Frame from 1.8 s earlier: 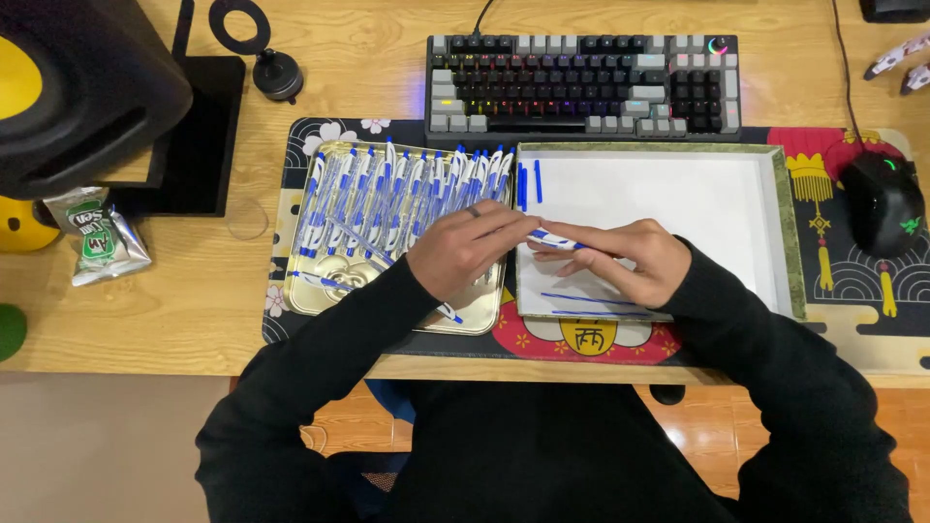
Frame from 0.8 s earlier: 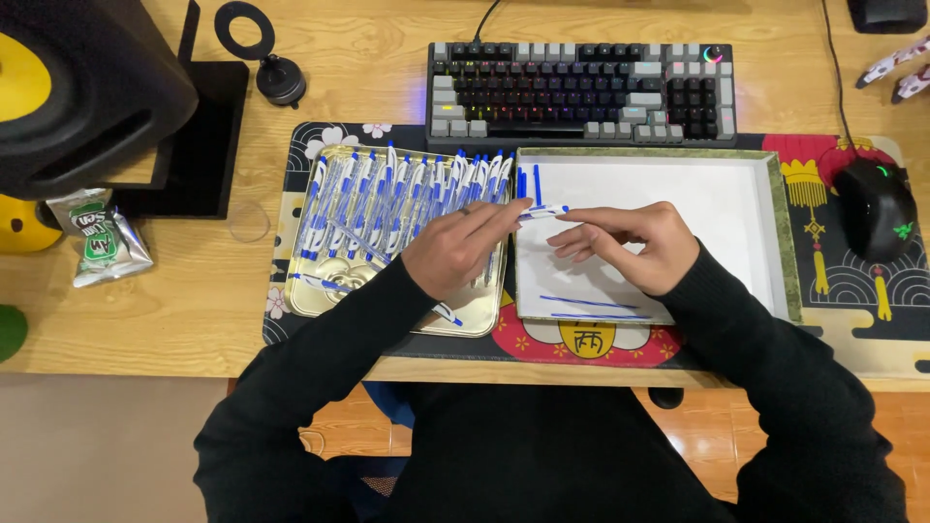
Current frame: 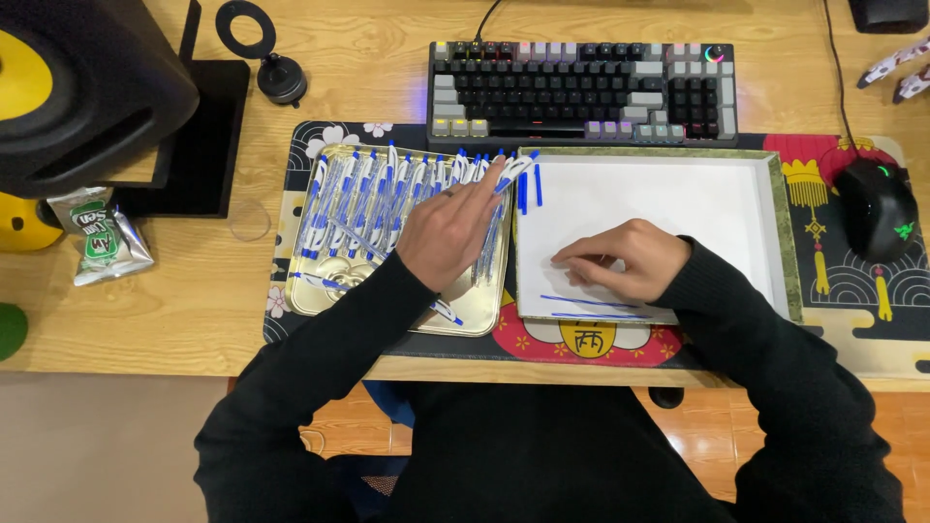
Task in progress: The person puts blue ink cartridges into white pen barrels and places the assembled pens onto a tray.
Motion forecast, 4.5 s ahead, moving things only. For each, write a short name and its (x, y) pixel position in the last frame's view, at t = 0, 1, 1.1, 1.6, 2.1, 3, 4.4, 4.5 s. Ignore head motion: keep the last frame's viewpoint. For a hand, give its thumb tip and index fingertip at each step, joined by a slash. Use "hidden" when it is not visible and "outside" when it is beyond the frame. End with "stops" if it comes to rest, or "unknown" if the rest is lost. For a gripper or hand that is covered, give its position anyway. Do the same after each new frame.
white and blue retractable pen: (494, 187) (490, 210) stops
left hand: (493, 201)/(502, 160) (464, 187)/(445, 159) (467, 185)/(444, 158) (469, 187)/(444, 158) (475, 191)/(443, 159) (467, 189)/(442, 155) stops
right hand: (573, 265)/(559, 262) (574, 333)/(560, 318) stops

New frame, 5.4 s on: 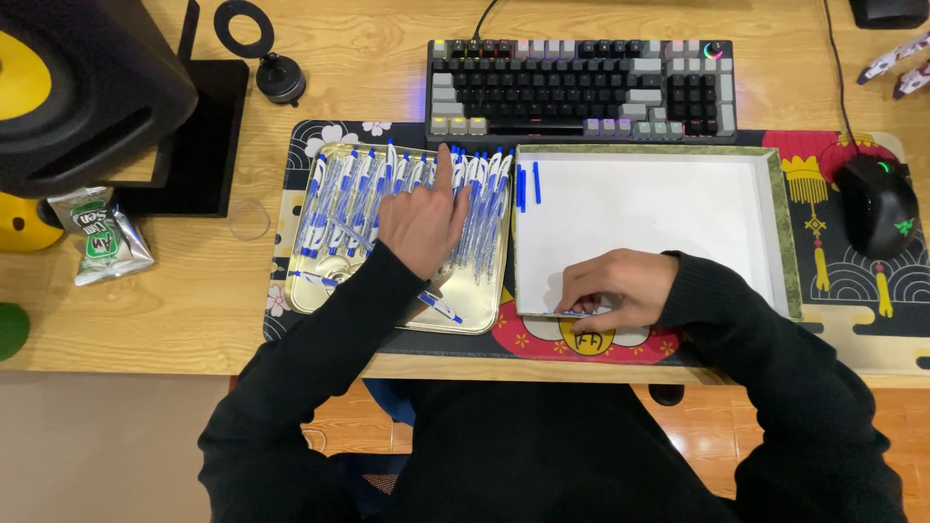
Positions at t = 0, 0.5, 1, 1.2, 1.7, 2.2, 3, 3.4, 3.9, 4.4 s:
left hand: (465, 188)/(442, 152) (464, 190)/(441, 153) (462, 192)/(442, 152) (465, 191)/(442, 151) (475, 182)/(461, 195) (433, 214)/(432, 244) (434, 214)/(453, 233) (453, 213)/(471, 239) (463, 214)/(475, 239) (447, 214)/(475, 240)
right hand: (574, 328)/(562, 315) (573, 331)/(561, 316) (574, 328)/(560, 315) (572, 329)/(560, 316) (579, 257)/(585, 288) (686, 221)/(674, 276) (684, 228)/(668, 242) (664, 213)/(634, 235) (666, 200)/(651, 213) (672, 218)/(659, 246)

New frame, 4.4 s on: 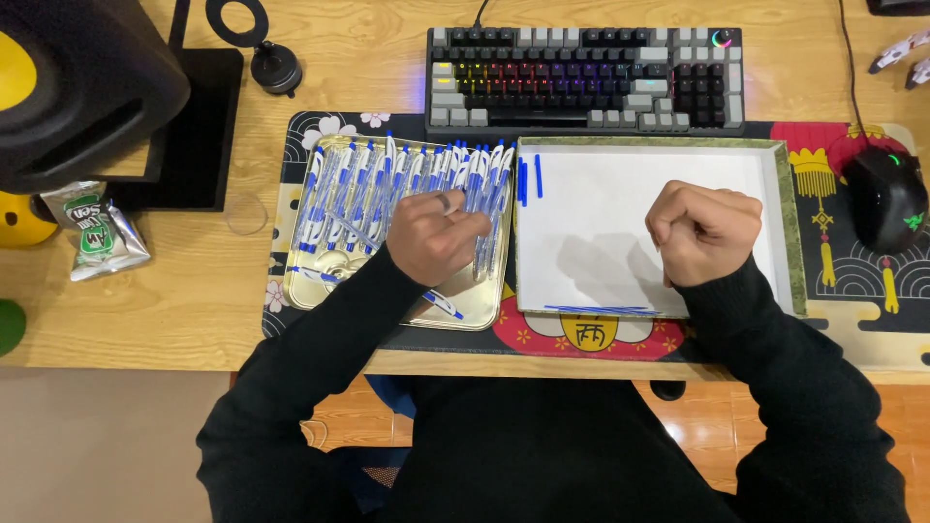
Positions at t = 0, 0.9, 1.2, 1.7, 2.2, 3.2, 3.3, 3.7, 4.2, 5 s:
right hand: (677, 215)/(663, 244) (677, 219)/(664, 244) (676, 218)/(659, 244) (664, 197)/(653, 250) (655, 206)/(641, 254) (649, 214)/(633, 258) stops

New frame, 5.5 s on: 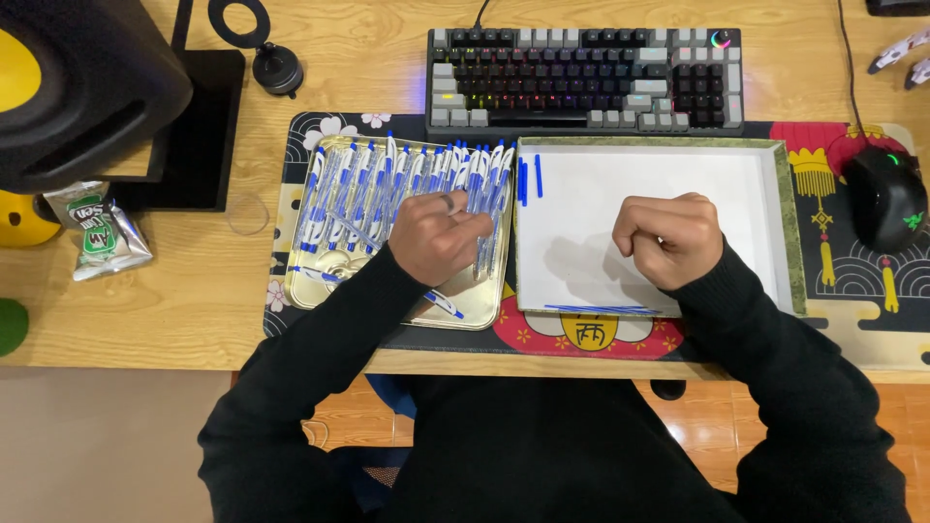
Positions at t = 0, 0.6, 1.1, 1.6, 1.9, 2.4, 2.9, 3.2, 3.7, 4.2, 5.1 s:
left hand: (458, 212)/(489, 233) (458, 212)/(485, 234) (458, 212)/(485, 235) (456, 214)/(492, 231) (457, 214)/(493, 229) (466, 216)/(502, 223) (456, 213)/(476, 240) (509, 221)/(533, 162) (497, 190)/(510, 162) (481, 192)/(508, 182) (468, 186)/(456, 182)
right hand: (643, 216)/(630, 258) (643, 216)/(627, 259) (637, 218)/(626, 259) (632, 222)/(621, 262) (626, 222)/(618, 262) (624, 226)/(616, 265) (658, 241)/(643, 228) (686, 292)/(675, 262) (704, 185)/(671, 223) (669, 193)/(630, 198) (669, 230)/(637, 250)

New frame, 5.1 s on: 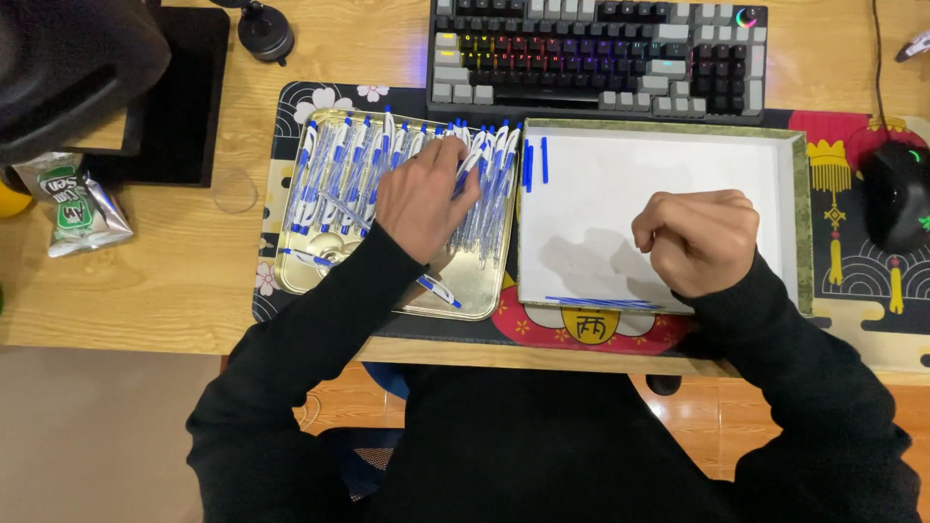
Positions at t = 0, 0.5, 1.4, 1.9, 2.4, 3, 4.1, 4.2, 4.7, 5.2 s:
white and clear pen barrel: (459, 182) (479, 183) (511, 206) (515, 207) (520, 199) (508, 213) (504, 205) (505, 203) (503, 209) (473, 190)
thin blue ink cartridge: hidden hidden hidden hidden hidden hidden (589, 172) (587, 171) (576, 182) (545, 138)
blue pen plunger: hidden (518, 153) (549, 162) (551, 164) (565, 172) (597, 207) (708, 127) (698, 103) (604, 137) (543, 159)
white pen clip cap: (475, 151) (509, 158) (539, 174) (542, 174) (552, 180) (552, 208) hidden hidden hidden hidden
left hand: (471, 169)/(457, 165) (500, 167)/(521, 149) (514, 207)/(538, 163) (516, 214)/(538, 163) (506, 210)/(545, 167) (507, 206)/(561, 190) (496, 200)/(549, 200) (493, 198)/(547, 196) (508, 223)/(552, 198) (481, 204)/(515, 165)
right hand: (684, 226)/(649, 246) (557, 267)/(553, 276) (550, 281)/(552, 288) (543, 278)/(549, 282) (589, 231)/(588, 268) (611, 179)/(635, 233) (765, 116)/(719, 140) (729, 99)/(710, 94) (582, 186)/(559, 161) (555, 194)/(541, 154)

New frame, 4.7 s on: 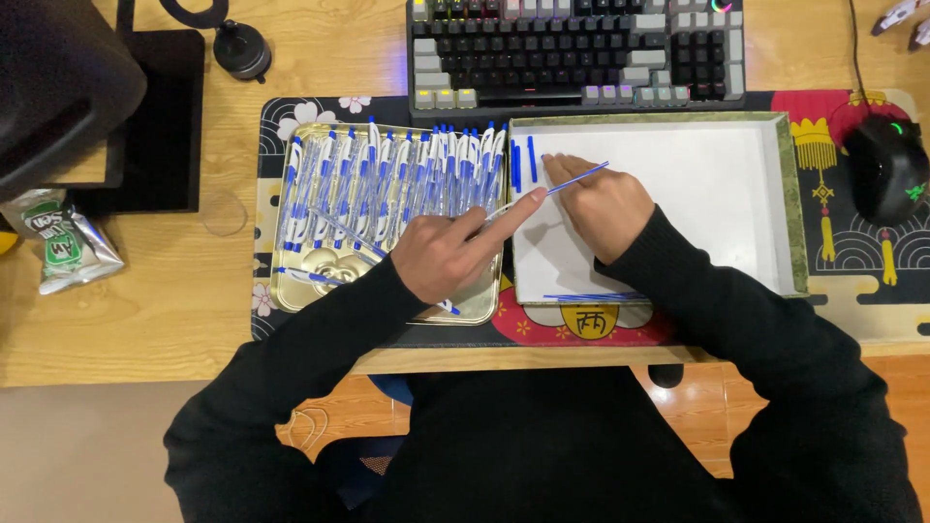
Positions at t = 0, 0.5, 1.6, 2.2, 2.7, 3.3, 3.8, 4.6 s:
white and clear pen barrel: (494, 215) (462, 199) (471, 219) (459, 218) (461, 221) (468, 223) (472, 229) (474, 255)
thin blue ink cartridge: (565, 185) (531, 144) (583, 202) (572, 270) (576, 298) stops
blue pen plunger: (588, 135) (530, 159) (521, 166) stops
white pen clip cap: hidden hidden hidden hidden hidden hidden (525, 220) (538, 241)
left hand: (500, 228)/(542, 201) (472, 212)/(503, 171) (486, 224)/(517, 204) (475, 217)/(514, 192) (478, 220)/(516, 192) (485, 226)/(525, 198) (495, 225)/(518, 212) (516, 253)/(524, 242)
right hand: (570, 183)/(545, 160) (545, 193)/(527, 155) (598, 201)/(584, 195) (579, 272)/(572, 249) (570, 298)/(567, 291) (556, 285)/(555, 276) (546, 237)/(528, 210) (544, 245)/(533, 234)

